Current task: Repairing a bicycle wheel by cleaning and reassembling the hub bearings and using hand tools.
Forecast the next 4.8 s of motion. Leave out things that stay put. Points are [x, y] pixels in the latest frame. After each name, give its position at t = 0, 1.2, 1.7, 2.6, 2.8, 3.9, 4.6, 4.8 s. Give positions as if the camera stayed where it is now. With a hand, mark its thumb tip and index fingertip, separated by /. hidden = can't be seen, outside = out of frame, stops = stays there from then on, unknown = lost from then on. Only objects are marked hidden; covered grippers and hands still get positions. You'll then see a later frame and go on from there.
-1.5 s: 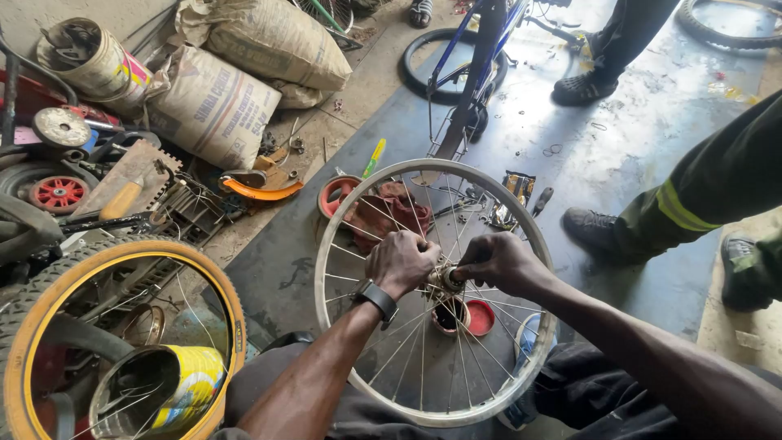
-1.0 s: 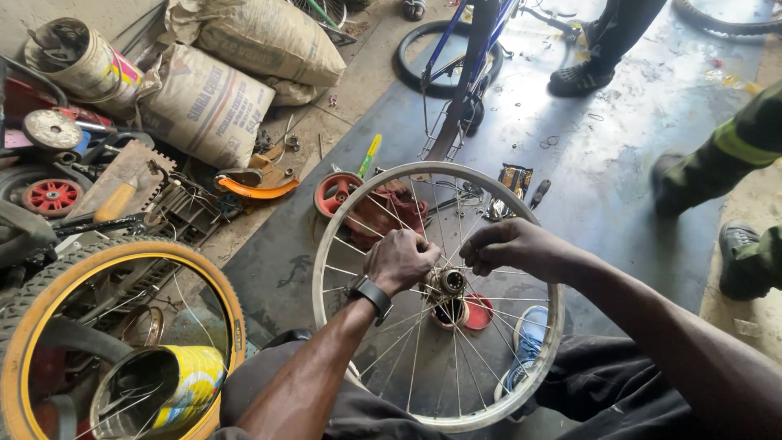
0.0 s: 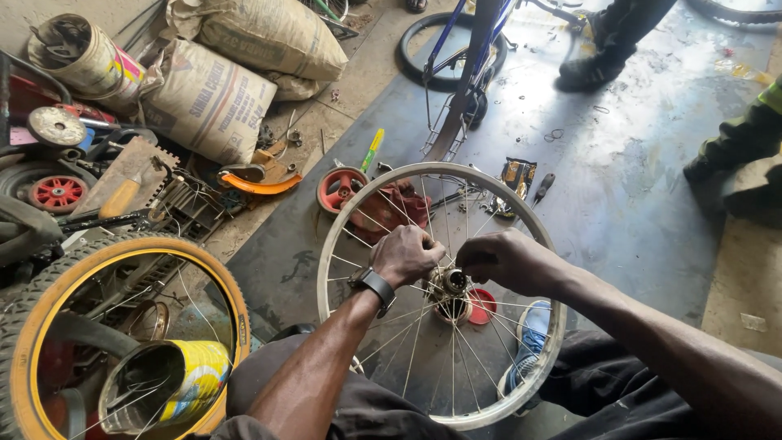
silver spoked bicycle wheel without tire: [445, 290] [451, 287] [452, 289] [447, 267] [444, 248] [438, 240] stops
left hand: [438, 250]/[435, 262] [441, 248]/[435, 262] [441, 248]/[440, 261] [430, 234]/[427, 250] [424, 220]/[421, 241] [413, 213]/[414, 231] stops
right hand: [466, 273]/[459, 269] [477, 261]/[478, 257] [456, 287]/[456, 281] [476, 278]/[464, 271] [473, 286]/[460, 278] [472, 280]/[459, 272] [466, 285]/[454, 275] [465, 285]/[453, 276]

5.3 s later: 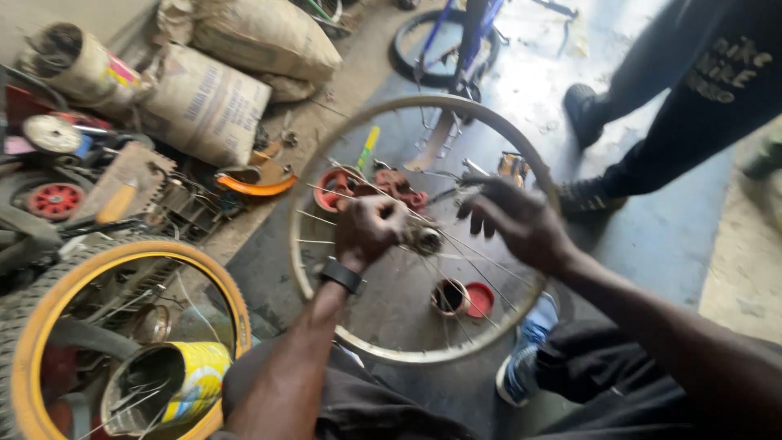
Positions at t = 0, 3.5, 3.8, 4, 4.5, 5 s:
silver spoked bicycle wheel without tire: [422, 232] hidden [294, 225] [302, 215] [351, 207] [435, 228]
right hand: [470, 196]/[456, 185] [419, 196]/[418, 197] [425, 189]/[425, 194] [426, 184]/[429, 191] [497, 130]/[503, 129] [509, 192]/[504, 192]

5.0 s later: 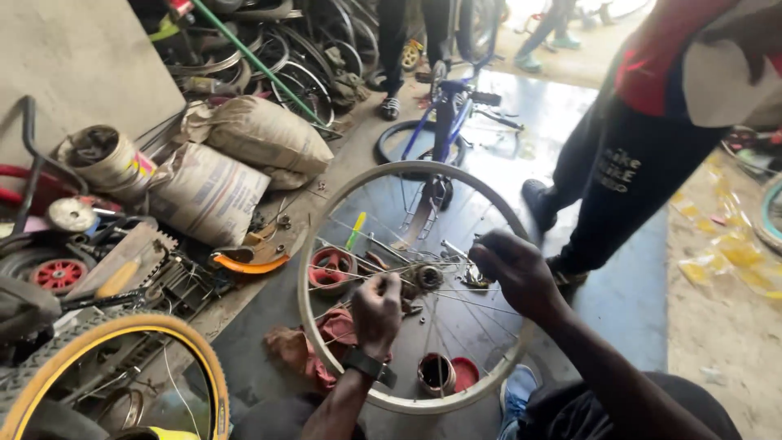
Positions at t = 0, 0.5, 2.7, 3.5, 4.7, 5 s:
silver spoked bicycle wheel without tire: [420, 281] [419, 252] [429, 238] [400, 260] [379, 301] [335, 279]
left hand: [390, 274]/[402, 287] [401, 254]/[415, 263] [372, 207]/[367, 215] [364, 276]/[372, 289] [327, 342]/[319, 332] [309, 297]/[303, 308]
right hand: [474, 249]/[471, 250] [432, 260]/[430, 250] [433, 208]/[427, 186] [440, 276]/[420, 269] [333, 245]/[332, 242] [351, 252]/[340, 220]

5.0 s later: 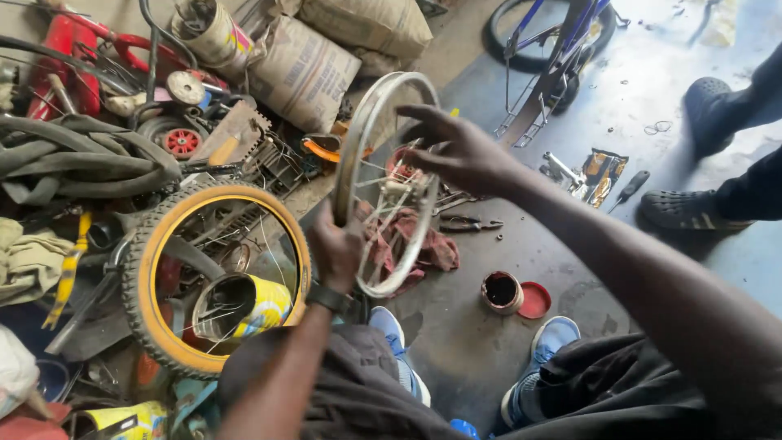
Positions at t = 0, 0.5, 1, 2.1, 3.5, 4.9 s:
silver spoked bicycle wheel without tire: [391, 186] [372, 204] [362, 236] [367, 247] [380, 195] [376, 208]
left hand: [360, 202]/[354, 213] [323, 188]/[323, 193] [318, 218]/[310, 221] [333, 232]/[315, 229] [421, 198]/[420, 195] [430, 230]/[434, 225]
right hand: [408, 158]/[402, 115] [497, 215]/[494, 213] [487, 203]/[485, 201] [484, 180]/[484, 176] [431, 203]/[429, 201] [485, 188]/[483, 176]

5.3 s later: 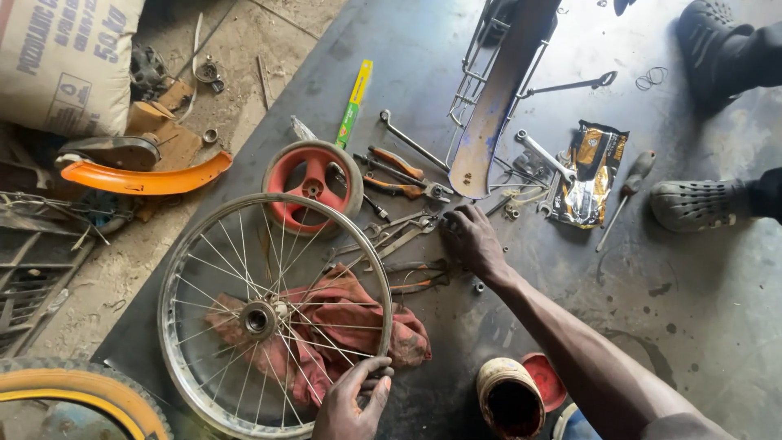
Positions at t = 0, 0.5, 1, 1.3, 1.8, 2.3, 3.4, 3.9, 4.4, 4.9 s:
left hand: [387, 380]/[390, 360] [383, 379]/[387, 361] [389, 383]/[393, 365] [407, 390]/[412, 372] [433, 412]/[437, 403] [429, 403]/[434, 395] [442, 347]/[436, 339] [420, 350]/[422, 381] [415, 343]/[431, 352] [379, 330]/[397, 328]
right hand: [445, 230]/[444, 215] [454, 229]/[431, 225] [451, 229]/[435, 219] [450, 228]/[434, 215] [457, 228]/[452, 223] [476, 239]/[464, 235] [433, 318]/[417, 303] [460, 235]/[461, 228] [452, 217]/[458, 220] [448, 245]/[455, 259]

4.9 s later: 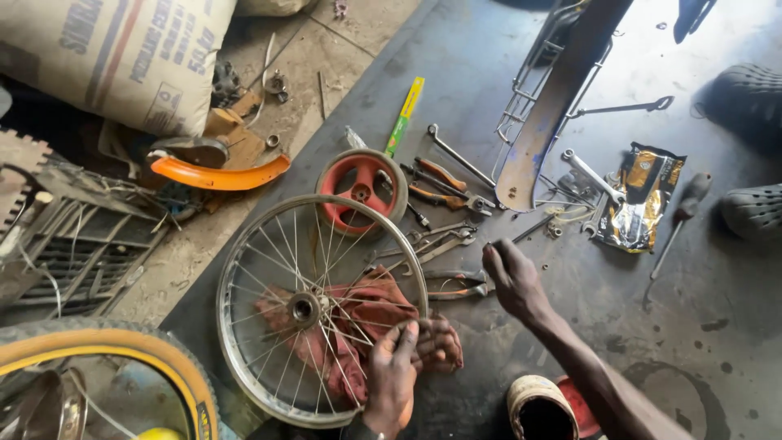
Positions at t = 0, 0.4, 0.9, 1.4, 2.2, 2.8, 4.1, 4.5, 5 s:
small steel ball bearings: hidden hidden [429, 318] [442, 334] hidden hidden hidden hidden [448, 366]
left hand: [417, 322]/[434, 322] [419, 328]/[438, 304] [412, 316]/[441, 291] [431, 325]/[458, 302] [454, 345]/[462, 328] [441, 340]/[449, 328] [458, 362]/[463, 333] [456, 361]/[467, 327] [438, 344]/[464, 327]
right hand: [488, 249]/[494, 264] [488, 310]/[487, 345] [501, 316]/[504, 366] [457, 331]/[464, 381] [499, 242]/[500, 238] [501, 233]/[503, 236] [534, 293]/[509, 279] [522, 312]/[510, 285] [487, 374]/[473, 344]

